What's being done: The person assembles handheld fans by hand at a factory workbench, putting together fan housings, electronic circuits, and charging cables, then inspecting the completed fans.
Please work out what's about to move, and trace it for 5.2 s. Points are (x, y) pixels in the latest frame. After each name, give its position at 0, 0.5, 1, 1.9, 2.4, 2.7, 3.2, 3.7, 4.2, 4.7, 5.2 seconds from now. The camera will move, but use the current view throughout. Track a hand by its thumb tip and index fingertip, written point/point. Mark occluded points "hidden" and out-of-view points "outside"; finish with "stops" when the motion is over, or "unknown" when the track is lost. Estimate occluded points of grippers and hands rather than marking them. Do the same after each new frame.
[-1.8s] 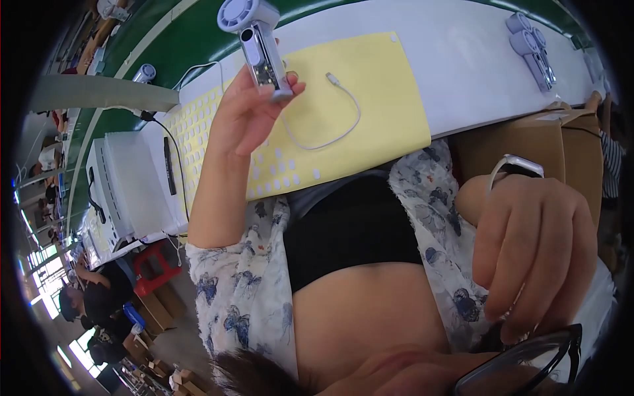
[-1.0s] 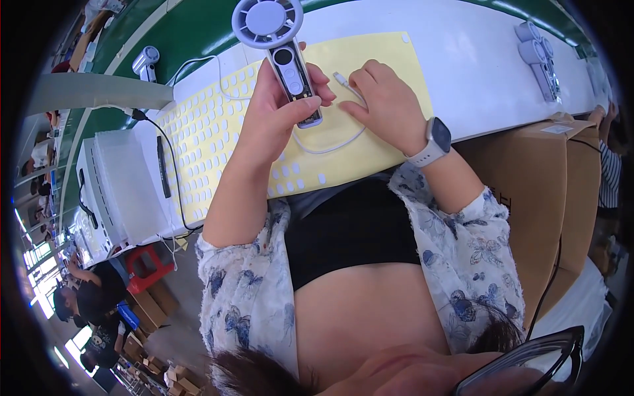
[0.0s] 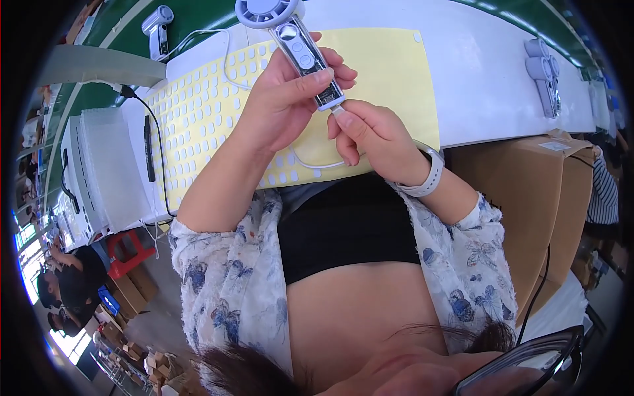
lavender handheld fan: (295, 46) (299, 45) (295, 45) (360, 82) (360, 86) (359, 83) (361, 86) (375, 76) (418, 100) (426, 100) (428, 84)
white charging cable: (317, 166) (320, 170) (321, 175) (355, 162) stops
left hand: (326, 73)/(319, 38) (337, 78)/(315, 38) (332, 74)/(311, 34) (368, 124)/(366, 77) (370, 124)/(368, 83) (369, 118)/(369, 90) (370, 121)/(370, 90) (375, 130)/(357, 79) (375, 154)/(386, 93) (367, 135)/(362, 67) (376, 171)/(368, 72)
right hand: (341, 116)/(336, 138) (344, 113)/(339, 137) (343, 110)/(336, 126) (357, 110)/(347, 71) (358, 110)/(349, 72) (358, 105)/(347, 73) (359, 107)/(349, 76) (398, 97)/(400, 43) (503, 78)/(422, 27) (474, 91)/(420, 34) (474, 58)/(440, 19)

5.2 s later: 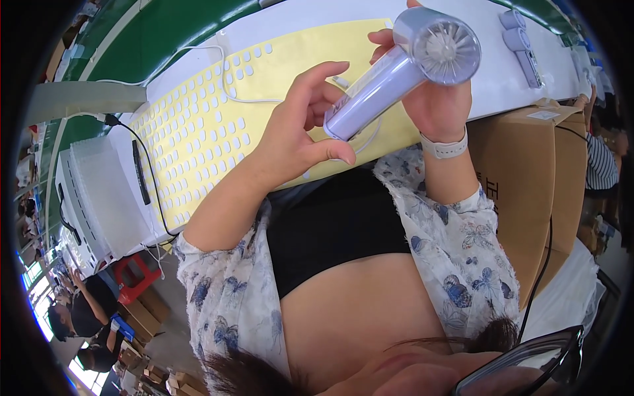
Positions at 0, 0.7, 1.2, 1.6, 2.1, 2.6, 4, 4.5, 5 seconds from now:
lavender handheld fan: (401, 71) (390, 75) (386, 78) (382, 77) (348, 69) (462, 80) (490, 30) stops
lavender handheld fan: hidden hidden hidden hidden hidden hidden outside (269, 36) (273, 49)
white charging cable: (361, 149) (361, 149) (361, 149) (361, 149) (361, 149) (361, 149) (361, 149) (361, 149) (348, 144)
left hand: (359, 166)/(339, 68) (354, 174)/(361, 84) (359, 157)/(365, 93) (360, 143)/(364, 93) (314, 84)/(337, 90) (347, 113)/(351, 78) (345, 108)/(341, 70) (278, 54)/(295, 41) (260, 51)/(281, 34)
right hand: (442, 37)/(405, 4) (465, 56)/(407, 29) (450, 51)/(403, 35) (437, 51)/(406, 32) (379, 77)/(387, 29) (441, 122)/(496, 30) outside (312, 46)/(306, 10) (352, 72)/(357, 59)

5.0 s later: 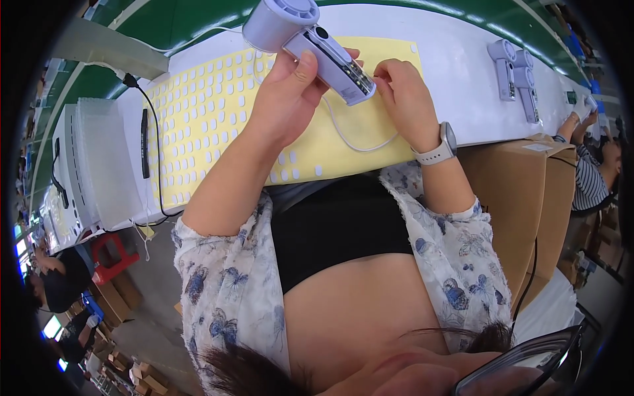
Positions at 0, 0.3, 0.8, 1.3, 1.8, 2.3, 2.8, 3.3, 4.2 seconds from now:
lavender handheld fan: (312, 48) (301, 51) (293, 52) (308, 55) (309, 55) (310, 54) (318, 59) (288, 49) (331, 67)
white charging cable: (361, 150) (358, 153) (327, 181) (328, 182) (321, 187) (321, 188) (323, 190) (325, 182) (335, 172)
left hand: (308, 45)/(325, 35) (299, 54)/(313, 38) (311, 69)/(309, 36) (351, 87)/(319, 42) (361, 91)/(318, 48) (362, 89)/(317, 47) (352, 91)/(329, 47) (311, 59)/(295, 27) (346, 110)/(335, 53)
right hand: (374, 85)/(382, 74) (379, 89)/(386, 82) (348, 119)/(345, 123) (358, 109)/(349, 122) (354, 111)/(341, 124) (353, 113)/(337, 121) (351, 123)/(344, 133) (357, 118)/(350, 115) (370, 103)/(367, 81)

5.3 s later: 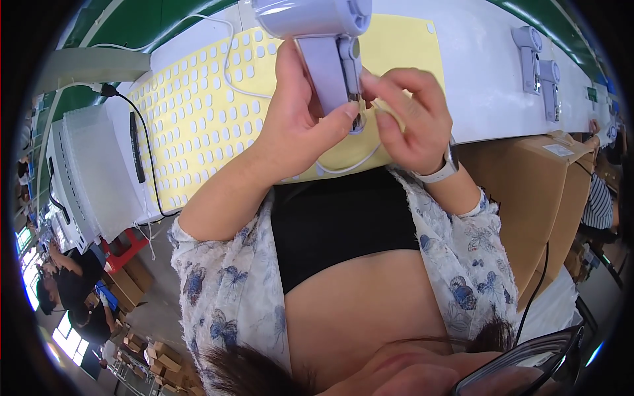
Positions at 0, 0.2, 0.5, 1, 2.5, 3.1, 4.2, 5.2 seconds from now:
lavender handheld fan: (327, 54) (362, 59) (368, 77) (385, 68) (381, 72) (377, 73) (382, 80) (409, 72)
small oval sticker: hidden hidden hidden hidden (206, 109) (380, 111) (385, 113) hidden
left hand: (351, 106)/(325, 38) (368, 117)/(354, 51) (358, 121)/(375, 75) (268, 119)/(277, 79) (211, 111)/(209, 102) (369, 100)/(371, 93) (392, 94)/(356, 32) (225, 119)/(208, 98)
right hand: (379, 106)/(370, 72) (393, 77)/(398, 32) (394, 80)/(377, 37) (398, 61)/(398, 30) (400, 67)/(385, 27) (398, 78)/(378, 25) (409, 102)/(373, 37) (431, 74)/(382, 49)

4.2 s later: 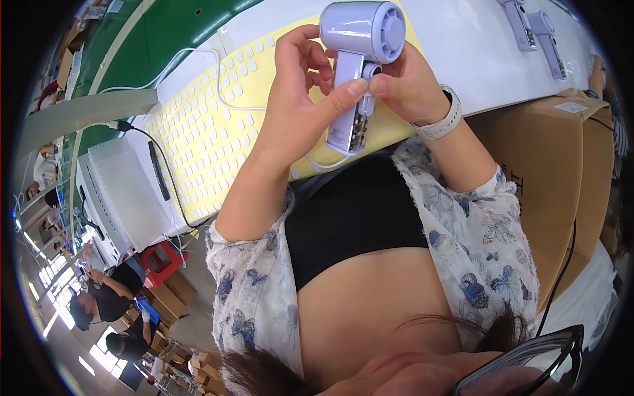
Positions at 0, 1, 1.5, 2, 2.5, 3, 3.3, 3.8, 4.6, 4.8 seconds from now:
lavender handheld fan: (357, 73) (383, 58) (382, 55) (377, 51) (373, 48) (361, 45) (356, 48) (323, 73) (337, 57) (351, 34)
clear bubble wrap bag: hidden hidden (127, 194) (131, 193) (167, 157) (234, 64) (235, 70) (233, 71) (242, 13) outside
left hand: (365, 85)/(322, 33) (230, 136)/(211, 120) (135, 211)/(122, 215) (155, 217)/(130, 213) (144, 128)/(116, 129) (292, 67)/(286, 42) (291, 54)/(289, 49) (268, 44)/(269, 18) (323, 71)/(341, 41) (338, 70)/(350, 48)
right hand: (381, 88)/(343, 33) (402, 54)/(354, 43) (397, 43)/(356, 36) unknown

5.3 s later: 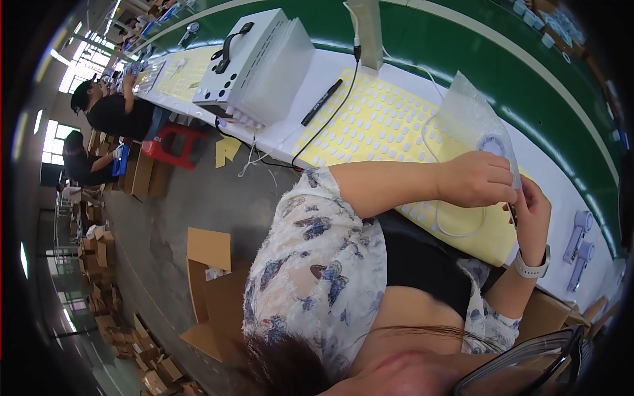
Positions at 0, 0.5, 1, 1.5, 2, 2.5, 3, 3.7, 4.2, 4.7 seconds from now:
lavender handheld fan: (501, 170) (522, 166) (548, 193) (532, 192) (525, 177) (515, 165) (548, 212) (585, 324) (537, 368) (488, 362)
clear bubble wrap bag: (477, 129) (503, 130) (548, 158) (532, 155) (526, 166) (512, 161) (549, 208) (582, 332) (538, 367) (488, 362)
left hand: (501, 199)/(509, 200) (506, 193)/(514, 194) (504, 205)/(520, 191) (507, 205)/(521, 184) (504, 174)/(519, 153) (498, 159)/(507, 129) (503, 176)/(513, 152) (472, 179)/(483, 171) (465, 164)/(476, 159) unknown
right hand: (517, 188)/(515, 174) (557, 164)/(555, 157) (579, 176)/(576, 166) (559, 171)/(557, 162) (546, 176)/(544, 169) (535, 174)/(532, 174) (579, 209)/(579, 201) unknown

